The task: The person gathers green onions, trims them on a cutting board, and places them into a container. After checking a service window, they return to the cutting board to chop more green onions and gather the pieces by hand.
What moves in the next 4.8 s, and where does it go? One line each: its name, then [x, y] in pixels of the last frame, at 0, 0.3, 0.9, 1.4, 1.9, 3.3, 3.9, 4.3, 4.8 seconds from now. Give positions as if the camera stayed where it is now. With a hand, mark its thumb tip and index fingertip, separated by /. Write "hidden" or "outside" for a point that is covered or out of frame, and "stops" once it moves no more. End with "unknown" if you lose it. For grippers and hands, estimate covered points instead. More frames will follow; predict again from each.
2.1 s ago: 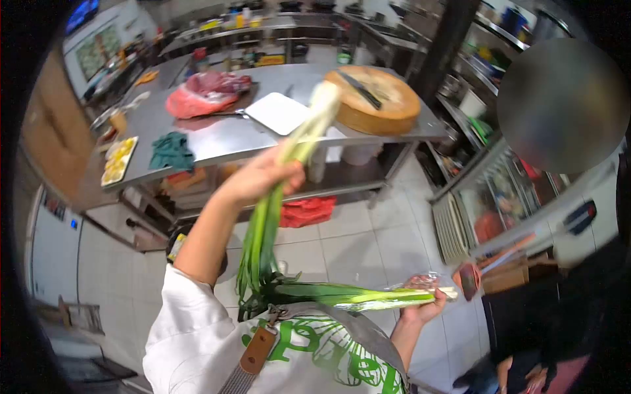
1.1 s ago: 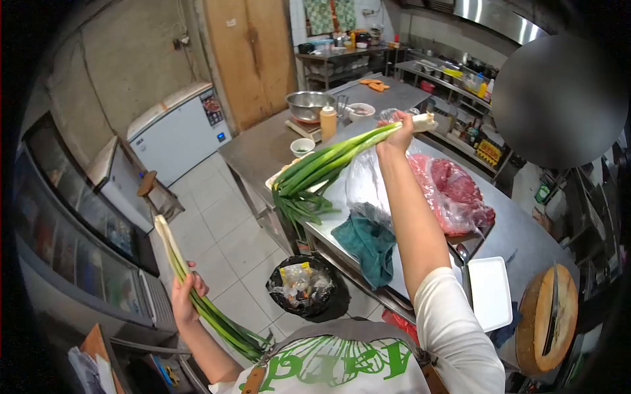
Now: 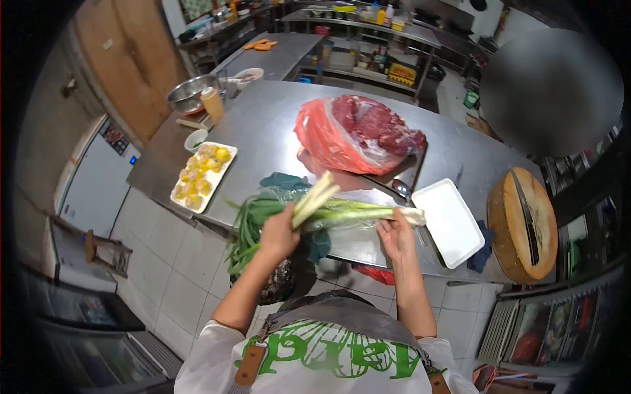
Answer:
small bunch of green onions: [281, 229] [285, 215] [436, 277] [437, 223] [481, 232] [440, 228] [432, 232] [504, 180] [538, 184]
large black-handled chef's knife: [527, 217] [527, 217] [527, 217] [528, 213] [551, 222] [552, 247] [542, 241] [544, 240] [568, 275]
left hand: [300, 222]/[294, 209] [305, 212]/[299, 195] [470, 280]/[466, 282] [484, 193]/[474, 189] [533, 207]/[528, 199] [489, 184]/[481, 180] [478, 201]/[468, 187] [554, 149]/[546, 148] [551, 153]/[547, 154]
right hand: [398, 208]/[391, 208] [418, 245]/[405, 241] [482, 270]/[475, 266] [534, 244]/[541, 234] [550, 246]/[550, 238] [553, 274]/[557, 262] [543, 269]/[547, 257] [545, 265]/[548, 254] [559, 292]/[566, 287]

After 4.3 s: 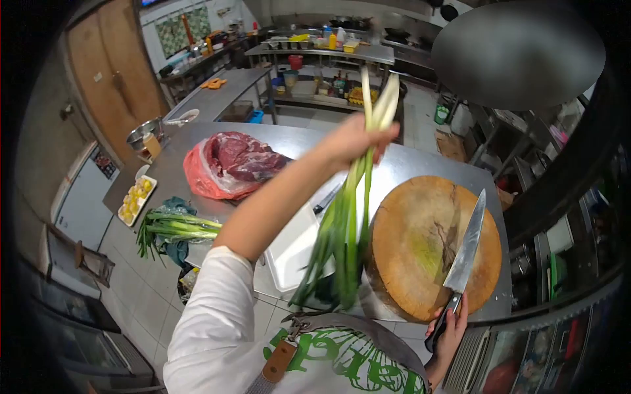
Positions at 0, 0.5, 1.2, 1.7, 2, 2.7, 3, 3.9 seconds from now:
small bunch of green onions: [353, 192] [435, 191] [412, 247] [414, 245] [415, 251] [412, 255] [406, 260] [394, 232]
large black-handled chef's knife: [459, 268] [509, 317] [430, 265] [437, 264] [437, 268] [426, 259] [417, 235] [508, 301]
left hand: [400, 131]/[389, 134] [411, 140]/[411, 145] [355, 242]/[344, 226] [410, 259]/[413, 225] [408, 259]/[411, 236] [409, 258]/[412, 239] [408, 263]/[414, 247] [442, 249]/[453, 230]
right hand: [451, 305]/[464, 288] [483, 343]/[502, 335] [434, 319]/[447, 291] [437, 321]/[452, 293] [437, 331]/[453, 301] [435, 326]/[445, 290] [429, 282]/[436, 251] [482, 329]/[501, 320]

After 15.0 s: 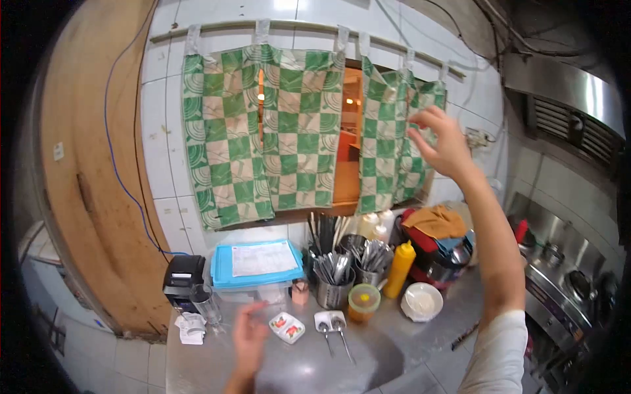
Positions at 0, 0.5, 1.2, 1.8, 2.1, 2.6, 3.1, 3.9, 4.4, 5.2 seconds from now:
green checkered curtain: [263, 133] [263, 133] [263, 133] [263, 133] [263, 133] [263, 131] [291, 131] [240, 150] stops
green checkered curtain: [397, 136] [407, 129] [405, 119] [409, 115] [418, 117] [446, 116] stops
left hand: [263, 328]/[256, 309] [329, 357]/[295, 355] unknown
right hand: [415, 129]/[415, 121] [359, 92]/[364, 79] [341, 68]/[352, 56] [325, 85]/[336, 75] [331, 111]/[328, 115] [328, 88]/[325, 86] [354, 62]/[367, 59] [325, 172]/[335, 151] [354, 388]/[344, 377] unknown

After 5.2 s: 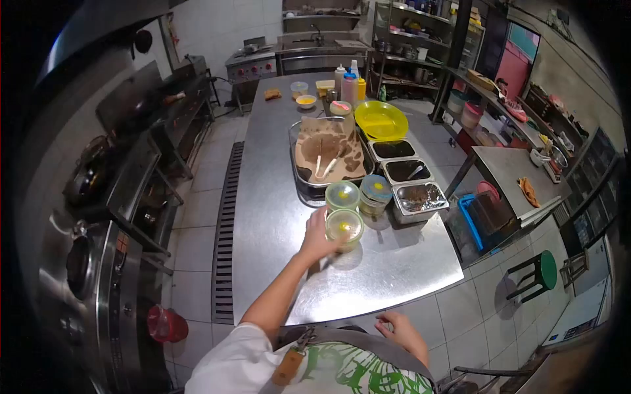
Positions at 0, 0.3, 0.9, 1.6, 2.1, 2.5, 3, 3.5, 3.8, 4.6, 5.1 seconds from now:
clear plastic container of chopped green onions: [342, 200] [345, 199] [445, 264] [538, 350] [552, 331] [587, 296] [588, 311] [596, 272] [598, 252] [580, 191] [569, 163]
round clear lid with green rim: [342, 194] [344, 191] [448, 240] [564, 315] [572, 291] [585, 281] [594, 289] [596, 257] [597, 243] [579, 189] [566, 161]
left hand: [347, 235]/[327, 202] [356, 205]/[340, 176] [440, 266]/[464, 215] [574, 299]/[567, 316] [579, 275]/[575, 291] [590, 269]/[588, 281] [597, 278]/[597, 286] [598, 248]/[598, 255] [598, 235]/[598, 240] [580, 184]/[579, 186] [565, 156]/[566, 158]
right hand: [376, 322]/[379, 316] [389, 323]/[393, 315] [456, 287]/[458, 252] [534, 358]/[548, 355] [547, 336]/[551, 335] [589, 297]/[593, 297] [591, 314]/[588, 310] [601, 275]/[598, 269] [603, 256]/[600, 251] [585, 191]/[581, 189] [573, 162]/[569, 160]

